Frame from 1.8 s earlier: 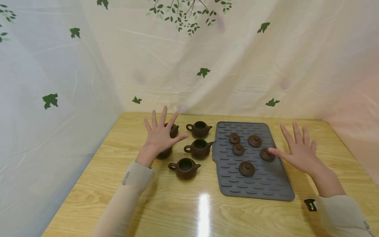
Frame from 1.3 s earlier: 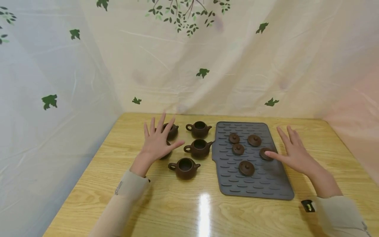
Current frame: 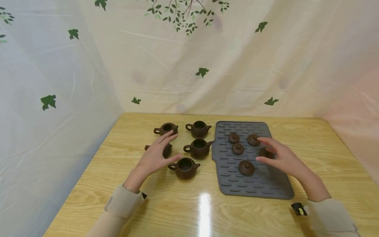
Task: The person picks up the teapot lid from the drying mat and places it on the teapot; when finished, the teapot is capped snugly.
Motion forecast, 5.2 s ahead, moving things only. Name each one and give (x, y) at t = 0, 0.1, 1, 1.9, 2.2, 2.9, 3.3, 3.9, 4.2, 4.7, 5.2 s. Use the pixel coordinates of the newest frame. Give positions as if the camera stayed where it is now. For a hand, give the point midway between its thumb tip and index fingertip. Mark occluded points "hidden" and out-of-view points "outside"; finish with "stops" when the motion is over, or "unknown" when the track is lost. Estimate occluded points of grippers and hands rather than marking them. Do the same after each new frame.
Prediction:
brown clay teapot lid: (246, 168) (246, 168) (246, 168) (246, 168) (246, 168) (246, 168) (243, 168) (239, 168) (236, 168) (228, 166) (217, 165)
left hand: (180, 145) (181, 147) (183, 161) (182, 165) stops
right hand: (258, 148) (257, 149) (249, 159) (248, 166) (248, 166) (247, 167) (245, 167) (240, 166) (237, 165) (229, 164) (217, 163)

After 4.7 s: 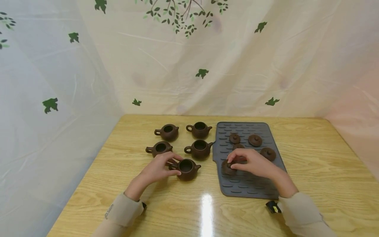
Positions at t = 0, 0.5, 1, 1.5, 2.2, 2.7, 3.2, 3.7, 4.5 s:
brown clay teapot lid: (229, 167) (218, 166) (205, 165) (195, 165) (188, 166) stops
right hand: (230, 165) (218, 164) (206, 163) (196, 162) (188, 163) (187, 163) (186, 163) (187, 163) (197, 161)

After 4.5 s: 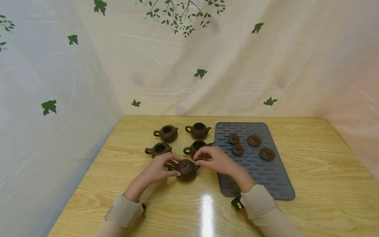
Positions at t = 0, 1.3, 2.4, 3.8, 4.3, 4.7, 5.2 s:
small brown clay teapot lid: (237, 149) (237, 149) (237, 149) (235, 150) (228, 150) (221, 148) (210, 144)
left hand: (182, 168) (167, 151) (157, 147) stops
right hand: (195, 161) (222, 151) (239, 147) (237, 149) (231, 149) (223, 147) (212, 143)

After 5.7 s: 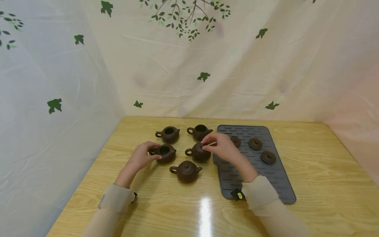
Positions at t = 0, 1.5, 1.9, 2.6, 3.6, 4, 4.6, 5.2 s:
small brown clay teapot lid: (201, 147) (165, 149) (164, 150) stops
left hand: (161, 151) (161, 151) (161, 151) (163, 153) (169, 149) (175, 146) (186, 146) (193, 148)
right hand: (203, 146) (167, 146) (165, 148) (166, 150) (176, 147) (183, 144) (196, 141) (206, 138)

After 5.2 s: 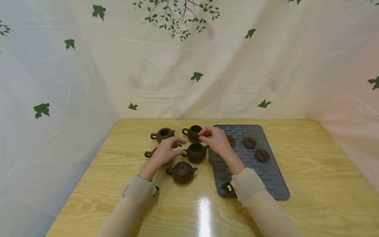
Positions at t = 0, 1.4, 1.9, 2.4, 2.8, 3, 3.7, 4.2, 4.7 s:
brown clay teapot lid: (262, 155) (262, 155) (262, 155) (262, 155) (261, 155) (261, 155) (259, 154) (253, 152) (245, 149)
right hand: (199, 136) (243, 140) (255, 142) (260, 148) (261, 153) (261, 154) (259, 152) (253, 150) (245, 147)

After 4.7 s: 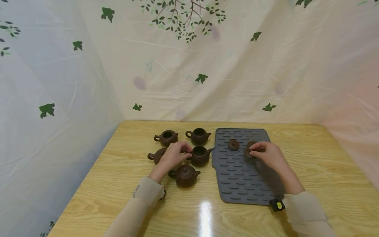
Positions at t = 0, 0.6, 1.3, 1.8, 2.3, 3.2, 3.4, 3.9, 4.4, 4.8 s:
brown clay teapot lid: (250, 152) (239, 149) (226, 147) (215, 145) (204, 146) (199, 148) stops
right hand: (250, 151) (239, 148) (227, 144) (216, 143) (204, 143) (199, 144) stops

